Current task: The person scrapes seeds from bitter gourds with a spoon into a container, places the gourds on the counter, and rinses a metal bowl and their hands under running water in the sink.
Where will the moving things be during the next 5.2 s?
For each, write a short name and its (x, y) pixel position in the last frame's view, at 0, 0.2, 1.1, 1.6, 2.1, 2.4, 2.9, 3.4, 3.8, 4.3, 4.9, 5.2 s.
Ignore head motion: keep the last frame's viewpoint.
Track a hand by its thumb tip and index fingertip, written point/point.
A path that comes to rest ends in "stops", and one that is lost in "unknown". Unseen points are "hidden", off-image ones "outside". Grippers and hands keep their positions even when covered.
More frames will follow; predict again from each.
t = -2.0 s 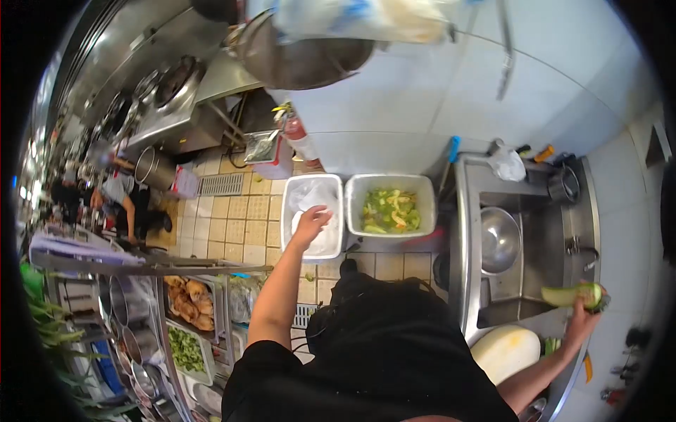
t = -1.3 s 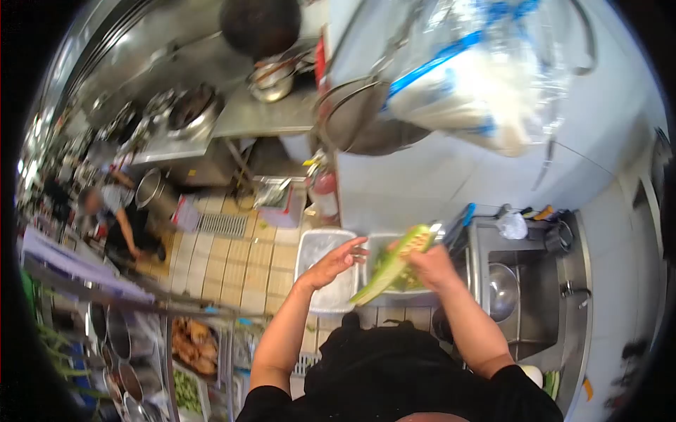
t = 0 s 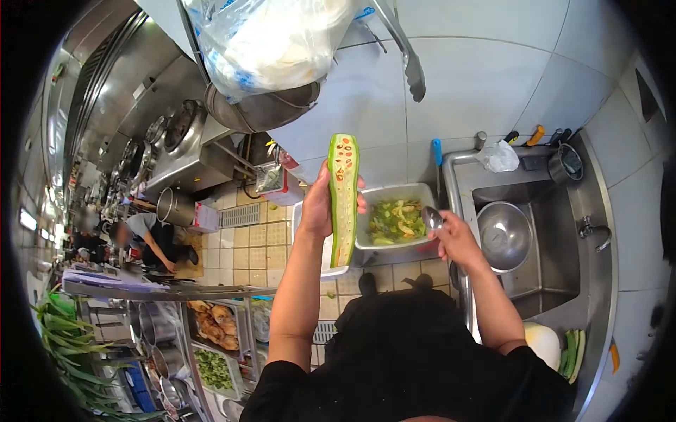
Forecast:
metal spoon: (433, 219) (416, 179) (450, 183) (381, 137) (386, 147) (393, 146) (371, 178) (398, 160) (403, 156) (390, 166) (393, 181) (418, 162)
long bitter gourd half: (343, 198) (342, 203) (346, 201) (350, 185) (360, 196) (360, 183) (367, 168) (378, 180) (384, 168) (392, 153) (402, 148) (391, 145)
left hand: (324, 166)/(350, 163) (324, 171)/(350, 168) (362, 153)/(365, 143) (360, 138)/(376, 152) (364, 139)/(384, 153) (364, 202)/(366, 168) (369, 192)/(377, 161) (383, 203)/(389, 167) (366, 178)/(378, 179) (381, 156)/(384, 157) (391, 146)/(393, 152) (384, 146)/(385, 151)
right hand: (439, 229)/(437, 213) (430, 193)/(425, 175) (393, 160)/(386, 148) (391, 149)/(391, 145) (386, 148)/(381, 145) (400, 144)/(396, 139) (376, 174)/(373, 168) (397, 166)/(395, 166) (409, 157)/(409, 150) (396, 162)/(394, 158) (387, 173)/(386, 169) (406, 160)/(417, 156)

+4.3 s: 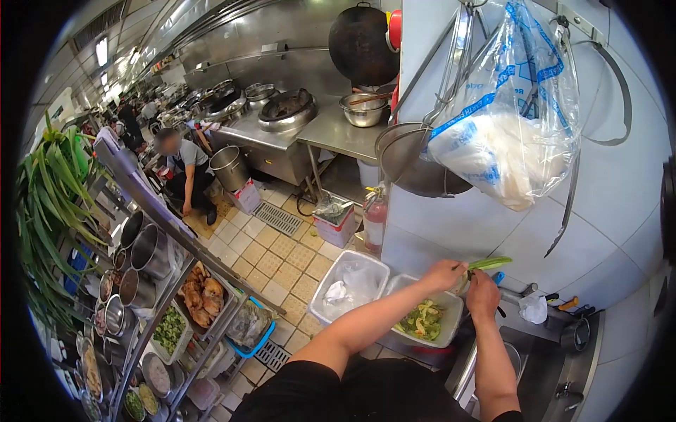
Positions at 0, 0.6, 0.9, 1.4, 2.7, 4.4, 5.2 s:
metal spoon: (471, 276) (462, 288) (487, 284) hidden hidden hidden (424, 303)
long bitter gourd half: (475, 267) (480, 266) (475, 259) (491, 291) outside hidden hidden
shorter bitter gourd half: hidden hidden hidden hidden outside (556, 411) (406, 306)
left hand: (469, 265)/(465, 265) (475, 260)/(471, 264) (470, 257)/(466, 260) (472, 309)/(476, 306) unknown
right hand: (477, 277)/(477, 272) (463, 280)/(463, 276) (481, 278)/(488, 279) (492, 302)/(484, 300) unknown

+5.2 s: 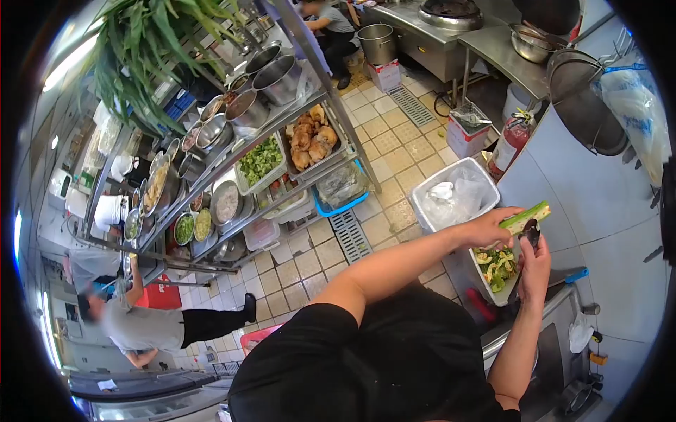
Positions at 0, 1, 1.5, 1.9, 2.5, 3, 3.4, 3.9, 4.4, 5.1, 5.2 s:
metal spoon: (531, 233) (544, 243) (555, 253) (554, 250) (555, 247) (563, 217) (560, 178) (567, 170) (558, 164) (572, 181) (569, 184)
shorter bitter gourd half: (522, 219) (524, 169) (537, 185) (532, 180) (524, 169) (518, 167) (524, 166) (540, 169) (544, 186) (552, 183) (550, 186)
left hand: (514, 241)/(530, 210) (532, 155)/(542, 161) (544, 171)/(553, 175) (539, 166)/(547, 169) (530, 154)/(540, 163) (523, 154)/(533, 158) (524, 153)/(533, 160) (538, 170)/(541, 156) (543, 188)/(547, 174) stops
right hand: (525, 239)/(525, 233) (542, 249)/(544, 246) (555, 259)/(555, 256) (554, 257)/(554, 253) (555, 254)/(555, 248) (564, 224)/(567, 216) (568, 193)/(569, 183) (575, 189)/(576, 178) (570, 184)/(570, 172) (577, 202)/(578, 196) (573, 206)/(574, 199)

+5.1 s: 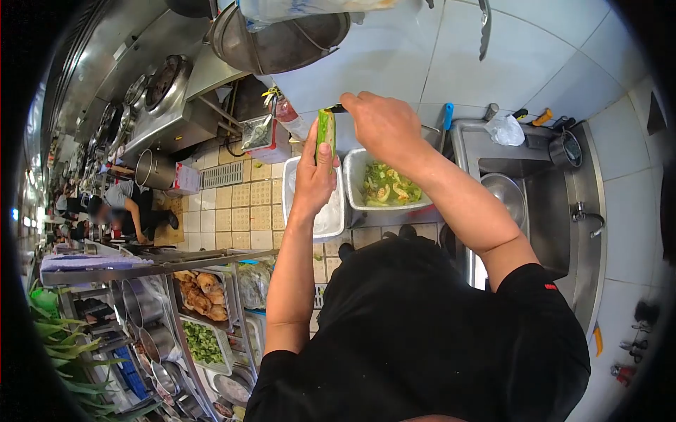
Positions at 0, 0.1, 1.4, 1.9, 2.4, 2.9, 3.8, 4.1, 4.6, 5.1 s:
metal spoon: (338, 109) (340, 113) hidden (333, 92) (348, 105) (406, 126) (373, 115) (423, 127) (439, 139) (436, 124)
shorter bitter gourd half: (325, 137) (328, 141) (311, 129) (318, 121) (327, 123) (356, 108) (372, 107) (378, 104) (388, 107) (391, 102)
left hand: (327, 142)/(321, 122) (331, 142)/(324, 122) (294, 111)/(312, 103) (298, 97)/(325, 93) (305, 123)/(322, 114) (335, 101)/(341, 113) (362, 99)/(371, 105) (367, 96)/(372, 103) (379, 95)/(387, 103) (379, 101)/(389, 107)
right hand: (363, 114)/(358, 109) (365, 119)/(359, 114) (338, 129)/(340, 118) (348, 101)/(340, 92) (367, 104)/(362, 96) (345, 123)/(340, 119) (389, 115)/(388, 113) (371, 126)/(372, 125) (390, 125)/(391, 127) (389, 120)/(388, 119)

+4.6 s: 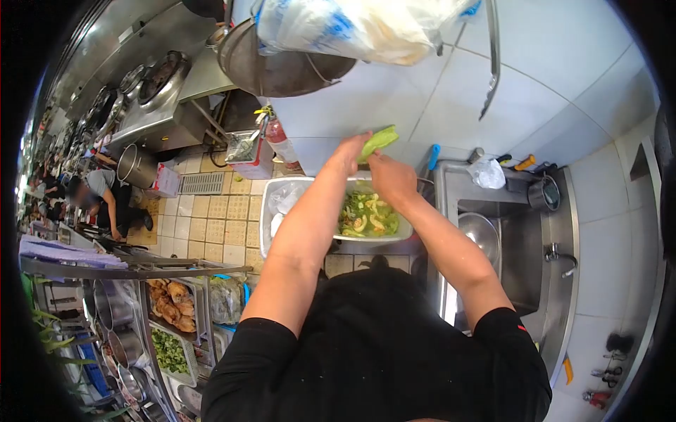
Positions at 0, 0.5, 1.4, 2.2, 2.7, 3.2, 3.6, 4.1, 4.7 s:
metal spoon: (425, 181) (424, 166) (413, 197) (454, 388) outside outside outside outside outside
long bitter gourd half: hidden hidden outside outside outside (469, 414) (479, 420) (498, 407) (505, 397)
shorter bitter gourd half: (377, 142) (382, 138) (368, 174) (449, 413) outside outside outside outside outside
left hand: (371, 131)/(377, 139) (370, 137)/(379, 143) (372, 178)/(377, 176) (446, 271)/(448, 266) (457, 229)/(454, 224) (486, 234)/(478, 228) (502, 250)/(495, 244) (510, 250)/(502, 243) (498, 243)/(491, 237)
right hand: (379, 163)/(379, 164) (379, 158)/(378, 156) (396, 202)/(396, 213) (433, 416)/(438, 414) outside (458, 418)/outside outside outside outside

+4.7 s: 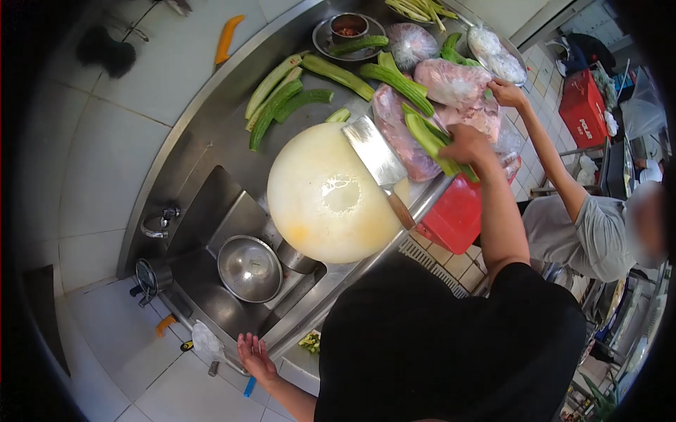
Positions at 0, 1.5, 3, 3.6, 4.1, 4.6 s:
metal spoon: (440, 126) (287, 148) (326, 265) (309, 399) (303, 421) outside
slender bitter gourd half: (444, 145) (369, 58) stops
small bitter gourd piece: (338, 116) hidden (309, 414) (305, 405) (296, 393) (295, 394)
left hand: (240, 343)/(241, 335) (233, 327)/(229, 311) outside/(297, 409) outside/(298, 410) outside/(295, 421) outside
right hand: (446, 152)/(454, 141) (295, 165)/(289, 150) (341, 270)/(336, 253) (320, 393)/(311, 391) (307, 416)/(300, 414) (309, 420)/(303, 420)

